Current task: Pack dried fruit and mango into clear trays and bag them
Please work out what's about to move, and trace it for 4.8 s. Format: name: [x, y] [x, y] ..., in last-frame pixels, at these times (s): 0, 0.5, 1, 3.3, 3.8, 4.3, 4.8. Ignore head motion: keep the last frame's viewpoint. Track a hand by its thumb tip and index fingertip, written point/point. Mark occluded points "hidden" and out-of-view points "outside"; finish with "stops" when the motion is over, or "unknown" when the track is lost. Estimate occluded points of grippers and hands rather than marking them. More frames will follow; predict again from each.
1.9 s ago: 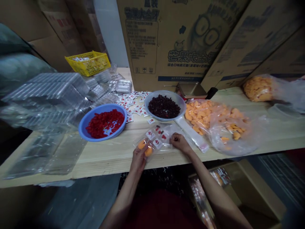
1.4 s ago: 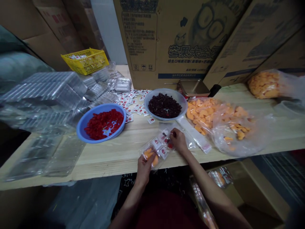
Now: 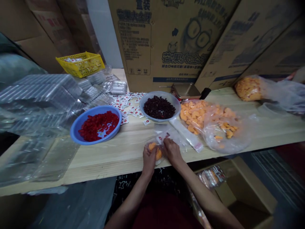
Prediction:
filled clear tray: [162, 146] [167, 143] [178, 144] hidden hidden hidden hidden
clear plastic bag: [168, 140] [168, 142] [178, 143] hidden hidden hidden hidden
clear compartment tray: hidden hidden hidden [26, 162] [20, 162] outside [135, 167]
left hand: [158, 146]/[154, 143] [159, 150]/[160, 148] [169, 149]/[171, 156] [38, 158]/[32, 159] [28, 162]/[28, 158] outside [135, 152]/[131, 155]
right hand: [165, 145]/[162, 145] [162, 148]/[162, 152] [171, 162]/[169, 145] unknown

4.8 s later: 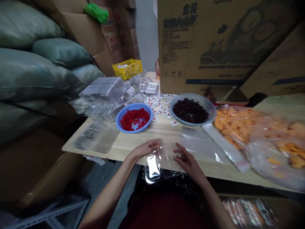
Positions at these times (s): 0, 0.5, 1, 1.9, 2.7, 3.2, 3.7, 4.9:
clear compartment tray: [161, 162] [171, 148] stops
red dried fruit piece: hidden hidden [144, 122] [182, 144] stops
dark dried fruit piece: hidden hidden hidden [188, 138] [183, 142] stops
red dried fruit piece: hidden hidden hidden hidden hidden [136, 114] [183, 149] [179, 148]
dark dried fruit piece: hidden hidden hidden hidden hidden [201, 111] [200, 126] [183, 149]
left hand: [164, 148]/[160, 151] [141, 124]/[141, 121] [145, 125]/[146, 125] [182, 146]/[182, 146] [136, 125]/[136, 123] [138, 115]/[137, 115] [182, 149]/[183, 151] [140, 127]/[140, 125]
right hand: [177, 158]/[177, 145] [185, 152]/[187, 143] [188, 118]/[186, 116] [190, 136]/[191, 136] [203, 114]/[200, 113] [202, 114]/[200, 114] [199, 128]/[198, 129] [196, 116]/[194, 116]

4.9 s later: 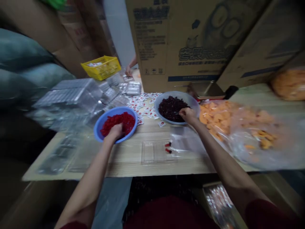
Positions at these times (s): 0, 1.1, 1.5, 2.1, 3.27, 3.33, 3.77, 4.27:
red dried fruit piece: hidden hidden hidden [122, 128] [170, 162] [168, 161] stops
left hand: [124, 134]/[124, 132] [172, 158]/[173, 159] [168, 157]/[172, 157] [126, 132]/[126, 131] [170, 160]/[171, 161] [171, 160]/[172, 161] [160, 143]/[161, 142] unknown
right hand: [180, 114]/[179, 114] [176, 160]/[174, 157] [175, 158]/[171, 158] [183, 156]/[180, 155] [175, 165]/[173, 160] [176, 166]/[173, 161] [177, 164]/[175, 160] [162, 128]/[159, 124]

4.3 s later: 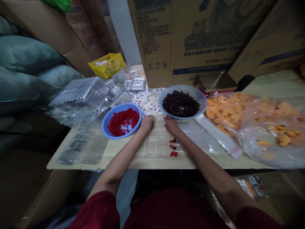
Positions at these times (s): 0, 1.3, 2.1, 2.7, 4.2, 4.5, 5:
small white sachet: [166, 119] [163, 142] stops
dried mango slice: hidden hidden hidden [280, 138] [154, 153] stops
right hand: [167, 124]/[163, 120] [170, 154]/[167, 150] [281, 141]/[274, 133] [276, 140]/[275, 141] [177, 152]/[175, 147] [300, 144]/[294, 138] [292, 137]/[294, 134]

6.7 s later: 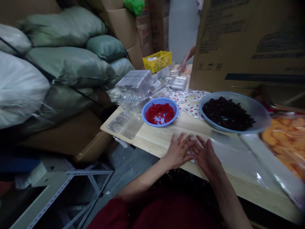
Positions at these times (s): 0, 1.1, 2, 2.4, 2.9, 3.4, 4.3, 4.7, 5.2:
clear compartment tray: [192, 153] [192, 153] [192, 153] [191, 149] [190, 157] [196, 165] [184, 145] [190, 145] [187, 147]
clear tray lid: hidden [121, 122] [190, 148] [191, 148] [190, 157] [197, 164] [185, 145] [191, 145] [188, 146]
clear plastic bag: hidden hidden [235, 153] [235, 153] [235, 153] [235, 153] [226, 153] [229, 154] [229, 155]
small white sachet: [193, 144] [193, 144] [193, 144] [193, 143] [191, 151] [195, 157] [184, 138] [189, 139] [187, 140]
small white sachet: [190, 155] [190, 155] [190, 155] [189, 154] [188, 163] [197, 173] [189, 151] [195, 151] [192, 152]
dried mango slice: [178, 149] [178, 149] [178, 149] [179, 147] [176, 156] [182, 169] [175, 153] [182, 153] [179, 154]
dried mango slice: hidden [181, 142] [181, 142] [181, 141] [178, 149] [182, 160] [173, 144] [178, 145] [175, 146]
red dried fruit piece: hidden hidden hidden [201, 147] [201, 153] [207, 157] [194, 135] [198, 137] [195, 138]
dark dried fruit piece: hidden hidden hidden [206, 147] hidden hidden [198, 133] [202, 135] [198, 136]
red dried fruit piece: hidden hidden hidden [201, 152] [200, 160] [209, 165] [196, 141] [201, 142] [198, 144]
dark dried fruit piece: hidden hidden hidden [203, 155] [203, 164] [213, 167] [199, 140] [203, 142] [200, 142]
red dried fruit piece: [203, 161] [203, 161] [203, 161] [202, 161] [202, 170] [216, 176] [204, 148] [208, 148] [204, 149]
red dried fruit piece: [200, 160] [200, 160] [200, 160] [199, 159] [198, 168] [211, 176] [200, 149] [205, 149] [201, 150]
left hand: [192, 157]/[194, 142] [120, 120]/[122, 120] [178, 136]/[177, 131] [178, 136]/[178, 134] [176, 146]/[173, 141] [185, 160]/[184, 155] [177, 145]/[176, 140] [184, 145]/[181, 142] [181, 146]/[177, 142]
right hand: [206, 141]/[192, 137] [191, 158]/[193, 145] [210, 149]/[212, 142] [211, 150]/[212, 143] [209, 157]/[211, 147] [223, 157]/[220, 151] [213, 156]/[219, 161] [216, 157]/[220, 162] [218, 158]/[219, 161]

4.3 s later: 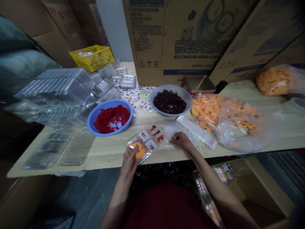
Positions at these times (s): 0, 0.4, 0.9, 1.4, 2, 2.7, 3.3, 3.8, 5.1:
clear compartment tray: [146, 142] [151, 140] [149, 143] [153, 141] [161, 148] [162, 150] [166, 148] [169, 146] [169, 154]
clear tray lid: [146, 142] [152, 139] [149, 142] [153, 140] [161, 147] [163, 150] [166, 148] [170, 146] [169, 153]
clear plastic bag: [177, 134] [179, 134] [179, 135] [179, 134] [179, 137] [176, 136] [178, 137] [180, 136] [177, 140]
small white sachet: [144, 135] [149, 134] [147, 137] [151, 135] [159, 142] [162, 142] [165, 141] [166, 140] [168, 147]
small white sachet: [151, 146] [156, 143] [154, 145] [158, 144] [167, 152] [169, 154] [172, 152] [174, 151] [174, 159]
dried mango slice: [140, 153] [146, 150] [144, 153] [149, 152] [157, 161] [159, 159] [162, 158] [164, 157] [164, 164]
dried mango slice: [136, 146] [141, 144] [139, 146] [144, 145] [151, 153] [154, 151] [157, 151] [158, 150] [158, 156]
red dried fruit piece: [152, 129] [156, 129] [153, 132] [157, 130] [164, 137] hidden hidden hidden hidden
dark dried fruit piece: [154, 127] [158, 127] [155, 129] [159, 127] [166, 135] hidden hidden hidden hidden
red dried fruit piece: [154, 134] [159, 133] [157, 136] [161, 134] hidden hidden hidden hidden hidden
left hand: [139, 146]/[137, 141] [145, 143]/[143, 140] [143, 146]/[140, 142] [146, 145]/[143, 141] [155, 152]/[151, 148] [159, 152]/[156, 148] [161, 150]/[158, 147] [162, 149]/[159, 146] [164, 157]/[161, 152]
right hand: [170, 141]/[175, 142] [172, 140]/[175, 143] [173, 141]/[174, 142] [170, 140]/[175, 141] [174, 137]/[175, 138] [171, 135]/[170, 137] [174, 138]/[172, 140] [186, 141]/[183, 141] [179, 138]/[177, 138]

